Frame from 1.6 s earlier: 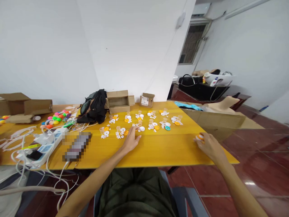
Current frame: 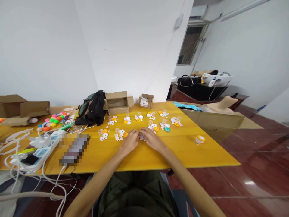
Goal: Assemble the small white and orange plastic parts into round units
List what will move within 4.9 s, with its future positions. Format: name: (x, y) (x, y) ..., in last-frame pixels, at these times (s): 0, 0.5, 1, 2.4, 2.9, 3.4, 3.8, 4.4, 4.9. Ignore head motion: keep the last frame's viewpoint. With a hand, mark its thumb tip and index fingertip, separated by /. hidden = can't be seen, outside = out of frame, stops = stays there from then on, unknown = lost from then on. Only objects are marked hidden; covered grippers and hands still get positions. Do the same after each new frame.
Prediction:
right hand: (143, 135)/(136, 133) (145, 136)/(141, 130) (147, 140)/(142, 134) (147, 141)/(143, 143) (147, 140)/(142, 141) (146, 138)/(140, 134) (145, 137)/(141, 132) (149, 138)/(144, 131) (151, 140)/(144, 131)

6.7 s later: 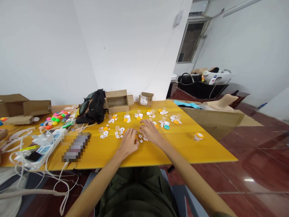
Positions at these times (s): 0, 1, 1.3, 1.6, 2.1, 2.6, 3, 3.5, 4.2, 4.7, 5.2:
left hand: (134, 140)/(138, 136) (140, 141)/(141, 141) (140, 142)/(142, 144) (138, 143)/(141, 143) (133, 141)/(137, 136) (137, 141)/(140, 137) (139, 145)/(142, 143) (137, 145)/(142, 141) (136, 141)/(144, 138) (134, 141)/(143, 135) (132, 141)/(141, 133)
right hand: (140, 130)/(138, 131) (139, 128)/(138, 131) (146, 137)/(144, 139) (145, 142)/(140, 143) (143, 141)/(138, 141) (145, 139)/(140, 140) (147, 139)/(142, 139) (147, 140)/(143, 139) (144, 145)/(139, 145) (146, 142)/(140, 141) (149, 140)/(141, 135)

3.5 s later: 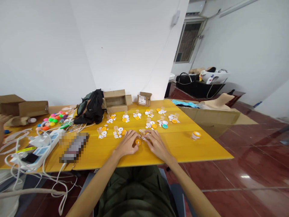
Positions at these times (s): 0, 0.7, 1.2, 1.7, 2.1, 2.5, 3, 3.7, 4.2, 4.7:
left hand: (135, 144)/(140, 140) (134, 141)/(142, 137) (133, 141)/(141, 134) (131, 141)/(139, 132) (131, 140)/(139, 134) (133, 137)/(139, 137) (137, 135)/(140, 136) (140, 134)/(137, 131) (140, 135)/(139, 133) (139, 144)/(139, 142)
right hand: (146, 139)/(141, 139) (143, 144)/(138, 144) (145, 142)/(138, 140) (148, 139)/(140, 135) (147, 139)/(139, 135) (147, 139)/(140, 136) (144, 138)/(138, 137) (142, 135)/(137, 136) (143, 135)/(140, 137) (141, 138)/(139, 142)

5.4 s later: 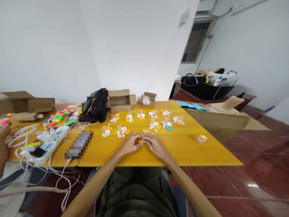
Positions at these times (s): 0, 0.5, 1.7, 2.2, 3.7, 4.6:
right hand: (143, 139)/(140, 143) (143, 140)/(140, 144) (149, 133)/(145, 131) (147, 131)/(145, 130) (149, 138)/(146, 141) (148, 137)/(146, 138)

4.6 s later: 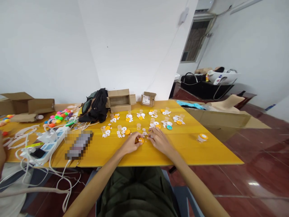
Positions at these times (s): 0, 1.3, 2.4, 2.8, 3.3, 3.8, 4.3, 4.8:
right hand: (148, 137)/(146, 138) (144, 139)/(141, 142) (146, 140)/(139, 140) (148, 141)/(145, 143) (147, 140)/(142, 141) (143, 140)/(139, 141) (145, 141)/(139, 139) (145, 143)/(138, 142)

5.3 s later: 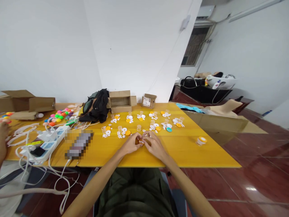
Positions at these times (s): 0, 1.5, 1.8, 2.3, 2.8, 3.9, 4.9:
orange plastic disc: (140, 141) (139, 134) (138, 133) (138, 132) stops
left hand: (143, 144)/(142, 141) (139, 137)/(141, 134) (139, 137)/(141, 132) (139, 136)/(142, 129) (139, 134)/(142, 131) (136, 132)/(138, 134) (136, 134)/(139, 130)
right hand: (144, 140)/(141, 142) (140, 133)/(138, 136) (140, 133)/(138, 135) (140, 132)/(137, 133) (140, 130)/(137, 132) (142, 131)/(140, 133) (148, 130)/(148, 131)

